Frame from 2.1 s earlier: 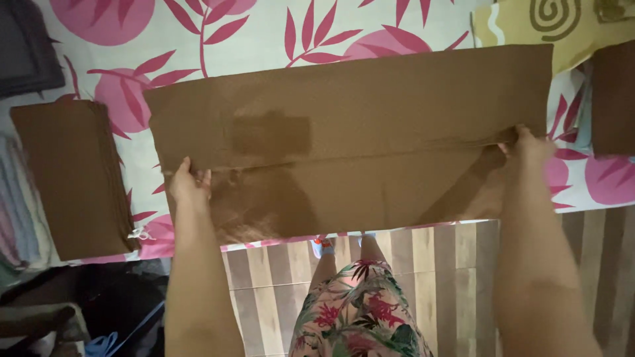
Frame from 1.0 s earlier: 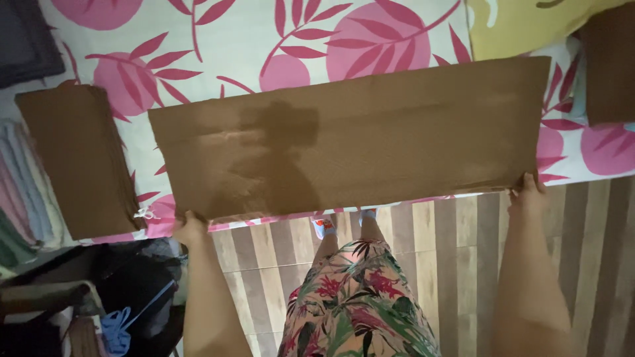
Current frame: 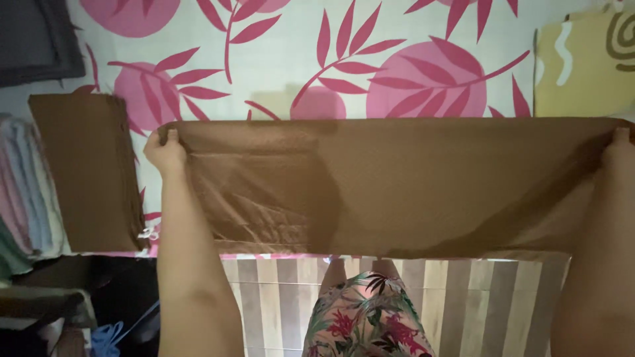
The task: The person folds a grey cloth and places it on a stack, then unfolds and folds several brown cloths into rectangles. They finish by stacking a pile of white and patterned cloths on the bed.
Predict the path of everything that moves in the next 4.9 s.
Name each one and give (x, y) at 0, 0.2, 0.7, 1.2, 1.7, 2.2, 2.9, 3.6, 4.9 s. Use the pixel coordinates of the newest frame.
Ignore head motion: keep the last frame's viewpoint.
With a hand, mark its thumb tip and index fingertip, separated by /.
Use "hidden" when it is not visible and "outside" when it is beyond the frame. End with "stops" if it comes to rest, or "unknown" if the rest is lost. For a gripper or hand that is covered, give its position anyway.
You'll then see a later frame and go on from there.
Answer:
brown cloth: (389, 186) (388, 185) (380, 190) (384, 193) (384, 232) (389, 239) (383, 242) (390, 207) (389, 216)
left hand: (171, 128)/(171, 126) (170, 125)/(167, 122) (364, 164)/(350, 132) (231, 136)/(243, 100) (200, 225)/(194, 199) (204, 261)/(206, 234) (214, 225)/(220, 200) (202, 226)/(196, 213) (419, 213)/(422, 186)
right hand: (626, 129)/(624, 137) (624, 122)/(629, 120) (412, 174)/(417, 145) (541, 135)/(542, 97) (562, 239)/(574, 221) (535, 277)/(540, 260) (532, 228)/(532, 205) (561, 242)/(573, 231) (596, 236)/(606, 223)

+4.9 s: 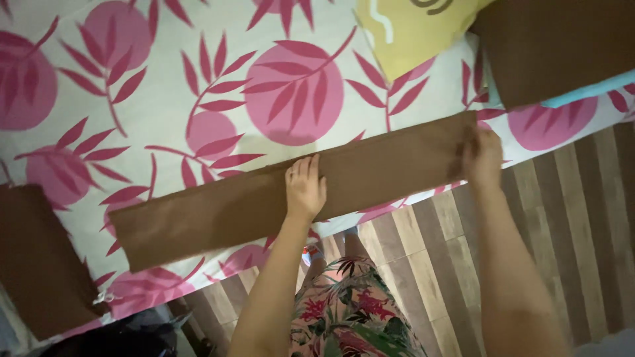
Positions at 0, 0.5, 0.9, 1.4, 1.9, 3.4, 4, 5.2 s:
brown cloth: (303, 190) (318, 192) (320, 189) (317, 187) (300, 194) (301, 182) (302, 184) (256, 198)
left hand: (323, 178)/(314, 154) (380, 159)/(381, 153) (370, 151)/(367, 150) (339, 172)/(326, 149) (144, 258)/(130, 264) (253, 186)/(250, 173) (374, 211)/(378, 178) (282, 195)/(282, 183)
right hand: (471, 142)/(473, 128) (435, 153)/(435, 138) (473, 158)/(472, 162) (469, 154)/(477, 158) (478, 164)/(478, 158) (393, 144)/(392, 137) (457, 166)/(455, 160) (346, 212)/(363, 180)

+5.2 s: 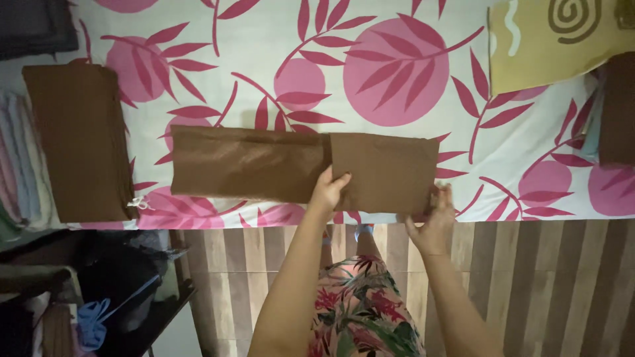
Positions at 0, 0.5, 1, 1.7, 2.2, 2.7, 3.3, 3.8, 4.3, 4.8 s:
brown cloth: (322, 169) (322, 168) (322, 167) (321, 167) (288, 165) (233, 167) (215, 167) (224, 163) (68, 149) (73, 138)
left hand: (348, 174)/(350, 163) (344, 173)/(345, 164) (347, 171)/(346, 166) (351, 171)/(339, 160) (338, 202)/(327, 175) (260, 197)/(276, 196) (181, 180)/(180, 179) (275, 187)/(273, 184) (152, 227)/(145, 220) (86, 203)/(88, 209)
right hand: (404, 213)/(440, 188) (429, 204)/(454, 192) (421, 140)/(425, 139) (436, 181)/(434, 181) (338, 184)/(343, 173) (191, 181)/(192, 171) (221, 127)/(221, 118) (201, 148)/(210, 126) (24, 144)/(19, 105) (98, 115)/(100, 102)

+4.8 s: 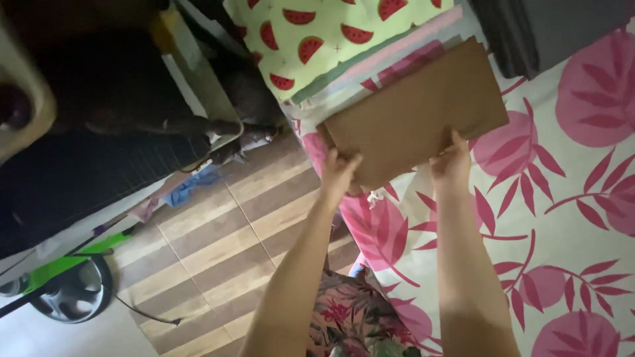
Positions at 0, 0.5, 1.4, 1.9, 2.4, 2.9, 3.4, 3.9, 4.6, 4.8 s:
brown cloth: (417, 114) (411, 117) (430, 138) stops
brown cloth: outside outside outside outside outside outside outside outside (541, 354) outside
left hand: (354, 154)/(334, 143) (353, 169)/(344, 158) (417, 247)/(409, 196) outside outside outside outside outside outside outside
right hand: (452, 133)/(456, 118) (480, 127)/(479, 120) (500, 321)/(518, 315) outside outside outside outside outside outside outside

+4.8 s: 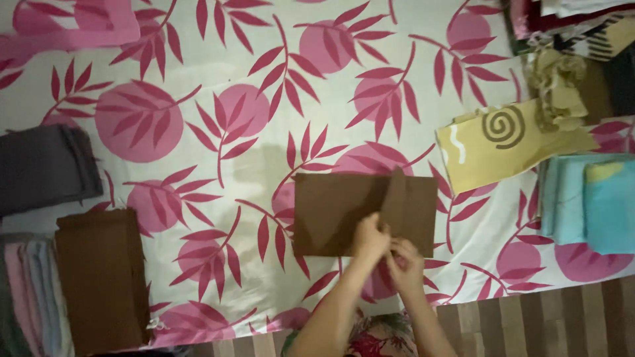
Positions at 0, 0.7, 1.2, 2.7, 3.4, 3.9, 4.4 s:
brown cloth: (363, 214) (349, 202) (363, 195) (333, 225) (347, 257) (348, 244) (345, 267)
left hand: (389, 224)/(381, 218) (199, 225)/(199, 217) (313, 208)/(287, 193) (171, 266)/(162, 253) (177, 328)/(177, 318) (197, 241)/(202, 237) (133, 279)/(132, 269)
right hand: (385, 253)/(388, 246) (489, 201)/(494, 208) (415, 194)/(427, 172) (491, 247)/(492, 244) (486, 287)/(485, 282) (491, 215)/(483, 213) unknown

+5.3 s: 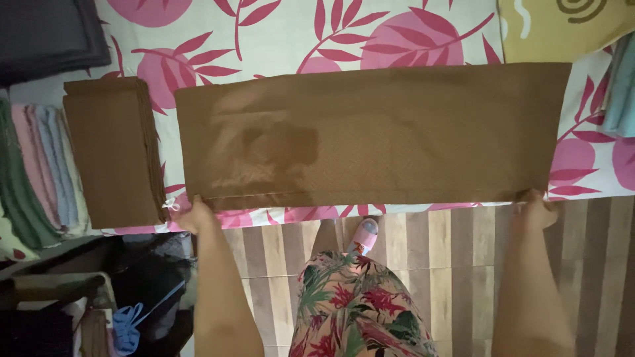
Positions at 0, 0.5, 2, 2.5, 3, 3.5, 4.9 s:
brown cloth: (372, 139) (374, 134) (355, 105) (376, 106) (370, 107) (374, 106) (317, 106)
left hand: (198, 193)/(188, 201) (208, 185)/(211, 181) (230, 112)/(220, 102) (314, 84)/(312, 83) (339, 83)/(331, 78) (374, 78)/(371, 73) (372, 136)/(364, 148)
right hand: (533, 192)/(540, 192) (541, 174)/(538, 171) (445, 93)/(461, 73) (438, 82)/(450, 76) (497, 76)/(505, 69) (546, 78)/(549, 85) (412, 103)/(421, 74)

